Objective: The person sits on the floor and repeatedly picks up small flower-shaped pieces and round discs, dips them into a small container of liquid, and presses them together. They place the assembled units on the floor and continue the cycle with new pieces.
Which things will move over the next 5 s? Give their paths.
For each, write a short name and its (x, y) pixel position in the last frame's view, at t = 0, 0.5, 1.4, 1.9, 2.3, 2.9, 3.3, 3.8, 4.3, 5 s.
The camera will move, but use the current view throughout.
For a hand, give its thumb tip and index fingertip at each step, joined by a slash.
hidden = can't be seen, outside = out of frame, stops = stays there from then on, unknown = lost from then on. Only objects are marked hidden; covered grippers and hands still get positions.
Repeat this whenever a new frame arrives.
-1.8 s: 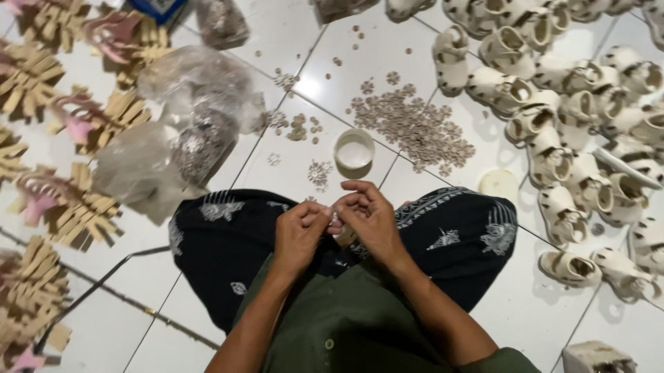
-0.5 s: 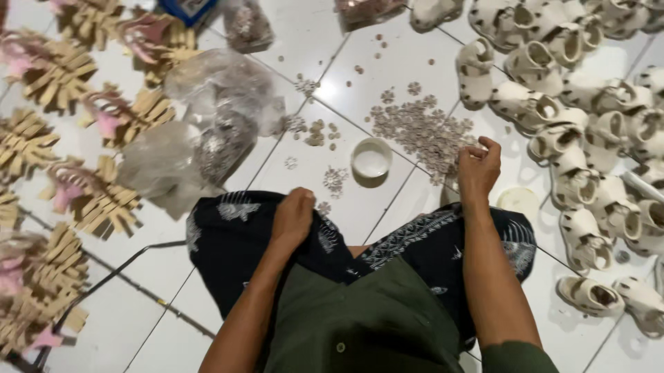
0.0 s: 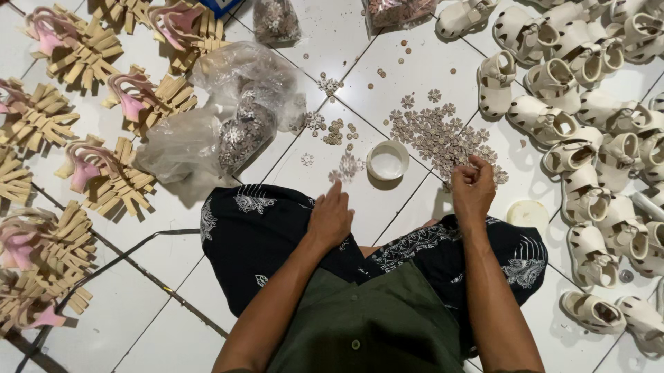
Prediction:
small pinkish flower cutout: (335, 176) (335, 176) (336, 208) (329, 198) (327, 195) (344, 190) (346, 190) (347, 194) (347, 196) (342, 203)
left hand: (353, 211)/(346, 197) (318, 181)/(314, 194) (331, 204)/(333, 201) (324, 201)/(328, 198) (321, 198)/(327, 196) (335, 193)/(341, 190) (337, 195)/(344, 191) (336, 196)/(343, 193) (337, 198)/(343, 195) (333, 201)/(338, 198)
right hand: (456, 171)/(469, 158) (340, 182)/(342, 163) (382, 182)/(394, 161) (378, 186)/(391, 172) (383, 184)/(397, 176) (357, 208)/(349, 191) (352, 209)/(342, 191) (361, 212)/(355, 196) (359, 219)/(352, 200) (365, 211)/(363, 197)

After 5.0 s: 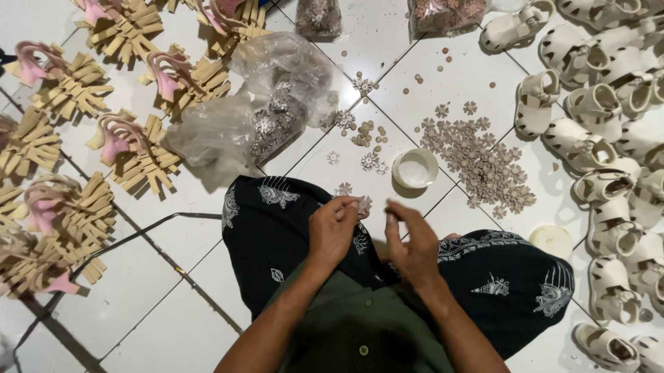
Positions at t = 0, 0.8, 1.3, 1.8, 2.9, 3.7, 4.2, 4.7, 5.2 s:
small pinkish flower cutout: (363, 205) (340, 195) (360, 197) (374, 204) (382, 209) (390, 221) (389, 220) (394, 224) (384, 224)
tiny round tan disc: hidden (369, 133) (397, 179) (380, 204) (382, 209) (386, 216) (389, 219) stops
left hand: (356, 202)/(361, 200) (326, 198)/(334, 198) (350, 198)/(357, 196) (366, 202)/(372, 199) (372, 208)/(380, 205) (386, 221)/(388, 218) (377, 216)/(386, 217) (385, 218)/(391, 221) (365, 202)/(386, 215)
right hand: (388, 216)/(388, 202) (381, 141)/(375, 133) (404, 185)/(411, 166) (386, 211)/(403, 186) (384, 218)/(405, 184) (398, 216)/(412, 190) (401, 214)/(413, 192) (407, 216)/(413, 195) (396, 219)/(408, 195)

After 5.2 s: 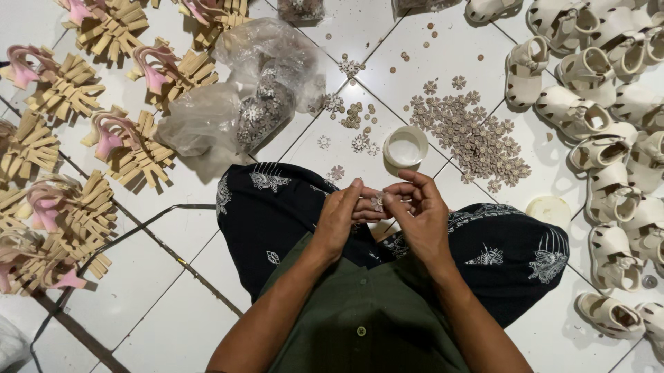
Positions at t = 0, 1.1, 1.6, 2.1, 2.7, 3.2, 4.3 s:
small pinkish flower cutout: (377, 203) (493, 162) hidden hidden hidden hidden hidden
small pinkish flower cutout: hidden hidden hidden hidden (334, 176) (329, 164) (353, 176)
left hand: (356, 182)/(379, 195) (395, 209)/(391, 188) (351, 188)/(356, 195) (387, 165)/(397, 176) (323, 145)/(330, 150) (336, 166)/(334, 172) (350, 178)/(356, 175)
right hand: (387, 197)/(399, 173) (491, 160)/(504, 147) (532, 163)/(558, 156) (594, 161)/(631, 154) (401, 159)/(415, 136) (337, 165)/(338, 144) (389, 172)/(404, 159)

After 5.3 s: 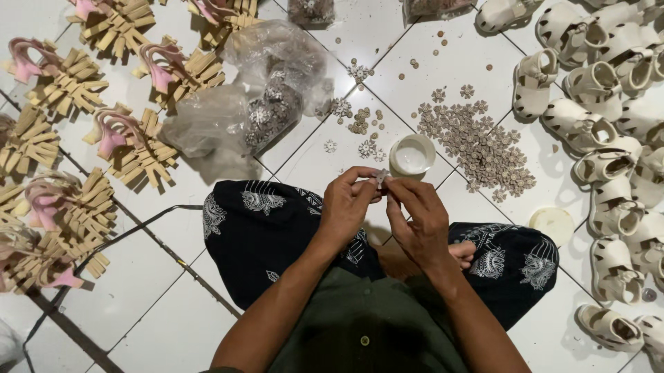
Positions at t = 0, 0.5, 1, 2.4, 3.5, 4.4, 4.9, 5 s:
small pinkish flower cutout: (381, 180) (380, 180) (382, 185) (338, 185) (338, 173) (390, 186) (396, 192) (397, 192)
tiny round tan disc: hidden hidden hidden hidden (370, 140) (391, 181) (394, 185) (395, 185)
left hand: (374, 180)/(381, 174) (378, 184)/(384, 175) (376, 184)/(383, 178) (338, 191)/(344, 186) (336, 183)/(342, 181) (381, 181)/(389, 175) (383, 187)/(393, 181) (384, 188)/(394, 182)
right hand: (390, 196)/(388, 178) (390, 198)/(385, 178) (405, 198)/(402, 183) (377, 154)/(385, 133) (374, 139)/(382, 125) (399, 183)/(418, 161) (417, 179)/(428, 158) (415, 180)/(425, 159)

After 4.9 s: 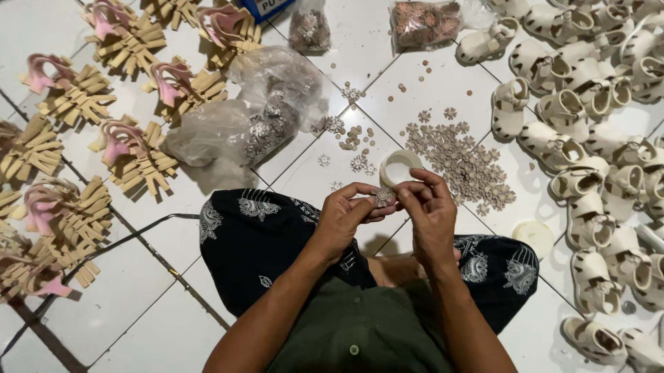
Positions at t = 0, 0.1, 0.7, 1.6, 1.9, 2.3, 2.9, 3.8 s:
small pinkish flower cutout: (383, 197) (383, 197) (385, 201) (381, 207) (376, 211) (383, 215) (389, 215) (483, 178)
left hand: (372, 199)/(382, 193) (373, 199)/(383, 194) (375, 202)/(385, 198) (370, 198)/(382, 205) (361, 193)/(381, 205) (379, 209)/(382, 211) (390, 217)/(390, 206) (325, 180)/(328, 191)
right hand: (404, 191)/(413, 173) (401, 192)/(411, 173) (397, 195)/(406, 176) (396, 205)/(405, 185) (384, 210)/(400, 185) (393, 213)/(402, 191) (398, 219)/(408, 197) (482, 176)/(497, 166)

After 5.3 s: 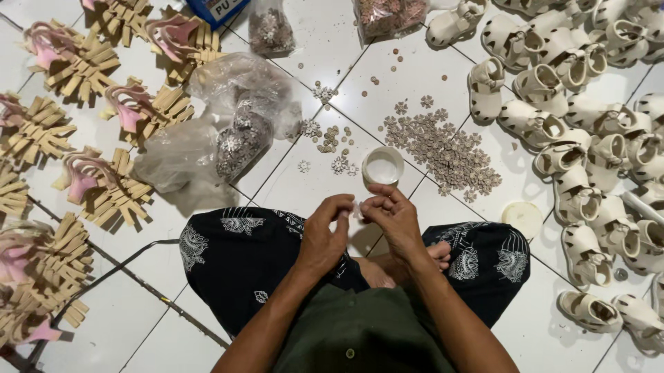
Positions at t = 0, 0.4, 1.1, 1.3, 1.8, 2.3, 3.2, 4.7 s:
small pinkish flower cutout: (358, 210) (336, 203) (327, 201) (323, 202) (344, 186) (349, 188) (341, 194) (331, 188)
left hand: (346, 212)/(349, 201) (332, 201)/(337, 195) (323, 199)/(327, 195) (320, 199)/(324, 194) (337, 190)/(342, 185) (342, 192)/(348, 188) (332, 193)/(340, 194) (321, 187)/(329, 187)
right hand: (365, 207)/(368, 188) (373, 188)/(382, 166) (369, 191)/(383, 175) (377, 189)/(391, 181) (356, 208)/(351, 191) (355, 207)/(348, 189) (365, 207)/(360, 193) (355, 180)/(363, 157)

